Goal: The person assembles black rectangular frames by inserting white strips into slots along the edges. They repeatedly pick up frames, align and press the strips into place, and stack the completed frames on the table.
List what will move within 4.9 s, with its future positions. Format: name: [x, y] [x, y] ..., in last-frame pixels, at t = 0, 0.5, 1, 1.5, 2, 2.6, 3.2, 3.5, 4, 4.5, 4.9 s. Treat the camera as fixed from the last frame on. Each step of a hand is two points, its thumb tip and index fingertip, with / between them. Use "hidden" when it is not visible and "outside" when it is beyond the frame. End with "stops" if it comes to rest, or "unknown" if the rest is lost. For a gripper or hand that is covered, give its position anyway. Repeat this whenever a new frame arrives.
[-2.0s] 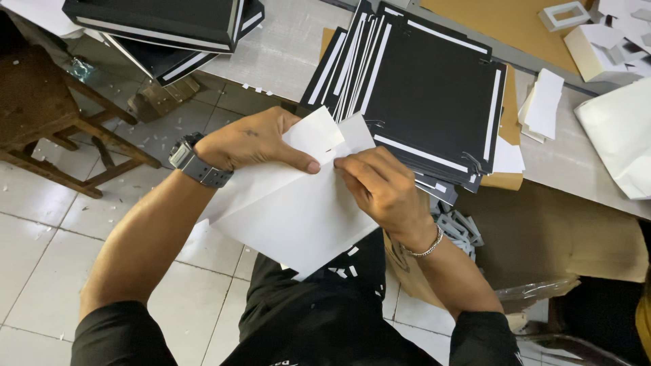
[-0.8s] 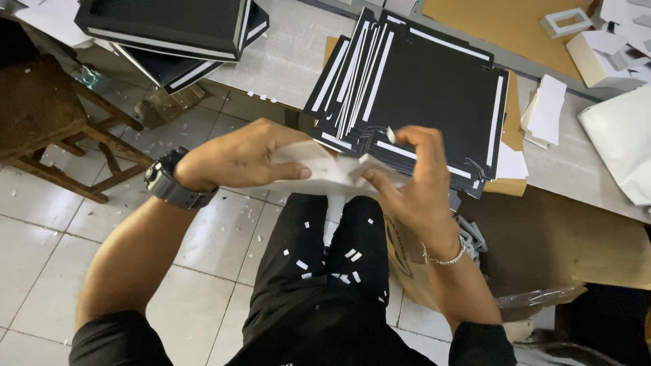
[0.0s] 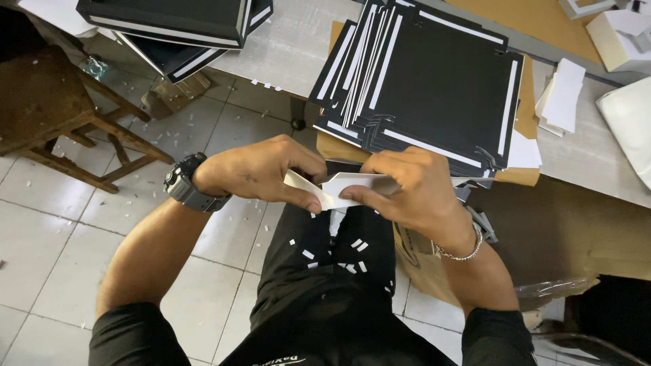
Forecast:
black and white cardboard box blank: [341, 188] [341, 192] [342, 196] [341, 188] [340, 181] [316, 161] [315, 181] [313, 195] [317, 205] [321, 183] [320, 195]
left hand: [323, 207]/[320, 199] [317, 211]/[311, 205] [318, 212]/[313, 210] [320, 209]/[311, 203] [317, 209]/[316, 202] [255, 158]/[250, 163] [244, 168]/[266, 122] [328, 165]/[314, 165] [335, 161]/[323, 164] [324, 156]/[334, 154] [324, 169]/[343, 159]
right hand: [348, 189]/[366, 185] [342, 199]/[362, 193] [340, 203]/[362, 198] [340, 200]/[359, 194] [332, 202]/[356, 196] [394, 152]/[419, 119] [374, 147]/[380, 149] [388, 129]/[400, 115] [357, 156]/[359, 154] [381, 166]/[401, 162] [358, 176]/[354, 175]

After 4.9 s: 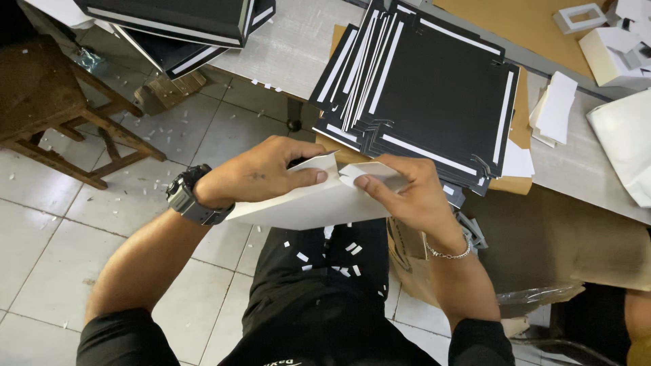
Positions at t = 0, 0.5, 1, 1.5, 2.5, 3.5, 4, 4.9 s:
black and white cardboard box blank: [320, 200] [336, 198] [334, 196] [330, 200] [336, 201] [319, 227] [330, 197] [345, 196]
left hand: [326, 174]/[345, 165] [333, 198]/[339, 197] [333, 212]/[338, 206] [340, 216]/[343, 195] [347, 212]/[349, 200] [348, 218]/[345, 207] [307, 178]/[316, 169] [320, 179]/[333, 125]
right hand: [360, 182]/[356, 182] [355, 208]/[361, 207] [351, 216]/[356, 213] [351, 227]/[351, 220] [355, 221]/[353, 220] [351, 215]/[353, 183] [393, 174]/[407, 152] [382, 160]/[389, 152]

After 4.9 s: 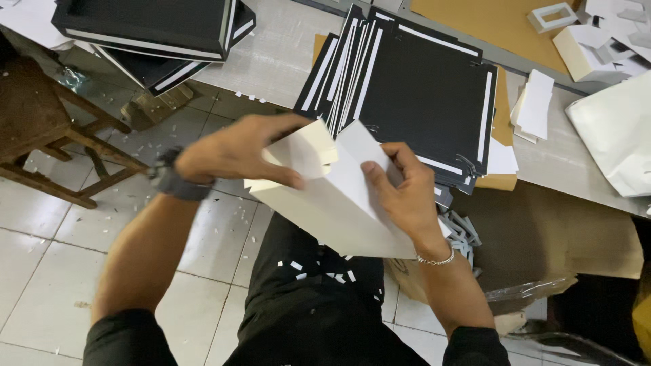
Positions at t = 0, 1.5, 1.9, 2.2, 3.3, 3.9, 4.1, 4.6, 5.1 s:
black and white cardboard box blank: [331, 201] [318, 230] [316, 231] [316, 234] [331, 205] [344, 213] [350, 209] [358, 212] [357, 212]
left hand: [303, 187]/[315, 132] [333, 208]/[328, 191] [326, 211]/[321, 194] [327, 212]/[322, 194] [306, 210]/[324, 191] [324, 206]/[327, 203] [332, 222]/[334, 216] [326, 228]/[332, 221] [327, 225]/[330, 224]
right hand: [364, 164]/[371, 156] [344, 203]/[339, 202] [342, 206]/[339, 208] [345, 207]/[340, 209] [338, 182]/[351, 170] [347, 205]/[356, 207] [355, 214]/[360, 217] stops

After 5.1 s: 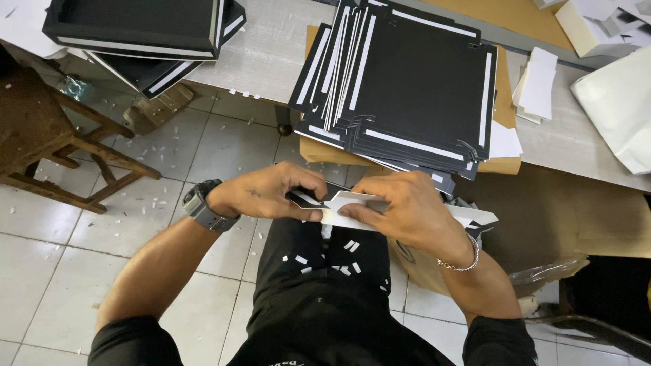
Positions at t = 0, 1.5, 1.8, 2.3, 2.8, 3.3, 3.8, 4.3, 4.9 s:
black and white cardboard box blank: [351, 203] [350, 206] [346, 197] [348, 196] [339, 202] [341, 222] [344, 210] [370, 210] [372, 197]
left hand: [322, 218]/[325, 216] [325, 230]/[326, 223] [326, 225]/[323, 219] [321, 208]/[316, 203] [336, 166]/[341, 149] [369, 168]/[382, 152] [366, 169]/[373, 157] [382, 192]/[385, 174] [376, 177]/[394, 168]
right hand: [345, 204]/[355, 206] [342, 213]/[353, 214] [343, 212]/[350, 209] [334, 198]/[346, 195] [376, 153]/[383, 130] [397, 156]/[400, 160] [430, 152]/[430, 154] [401, 187]/[396, 178] [410, 180]/[404, 173]

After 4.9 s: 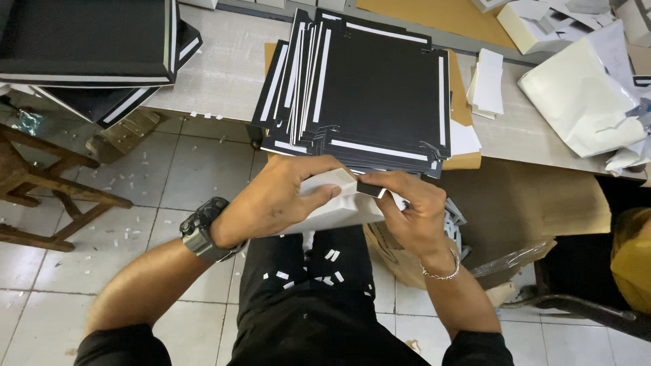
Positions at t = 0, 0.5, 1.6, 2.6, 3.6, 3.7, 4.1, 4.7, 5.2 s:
black and white cardboard box blank: [336, 206] [340, 202] [334, 190] [326, 194] [327, 221] [327, 220] [298, 206] [327, 203] [314, 216]
left hand: [336, 187]/[353, 177] [336, 186]/[354, 176] [333, 182]/[341, 155] [339, 190]/[341, 170] [330, 178]/[339, 169] [326, 172]/[334, 167] [228, 124]/[234, 120] [268, 161]/[262, 114] [345, 146]/[357, 128]
right hand: [371, 186]/[364, 180] [370, 183]/[364, 178] [358, 182]/[346, 161] [352, 184]/[348, 165] [345, 179]/[342, 166] [341, 180]/[339, 166] [389, 174]/[397, 142] [378, 161]/[380, 155] [385, 136]/[399, 119]

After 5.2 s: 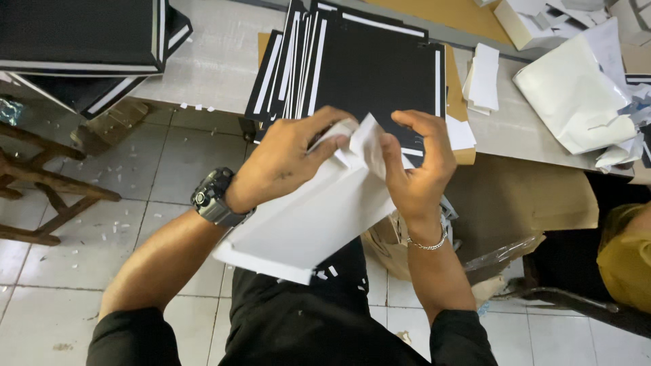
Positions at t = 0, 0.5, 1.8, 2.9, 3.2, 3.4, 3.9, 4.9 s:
black and white cardboard box blank: [310, 213] [315, 211] [314, 209] [352, 193] [346, 192] [341, 202] [347, 187] [336, 197]
left hand: [343, 142]/[356, 123] [350, 140]/[356, 126] [354, 142]/[363, 131] [356, 169]/[345, 126] [364, 182]/[345, 144] [361, 177]/[341, 149] [351, 175]/[344, 154] [352, 181]/[340, 167]
right hand: [384, 132]/[398, 114] [358, 129]/[357, 125] [367, 131]/[369, 137] [365, 144]/[370, 143] [366, 151]/[364, 146] [365, 159]/[356, 146] [375, 158]/[356, 142] [359, 174]/[356, 165]

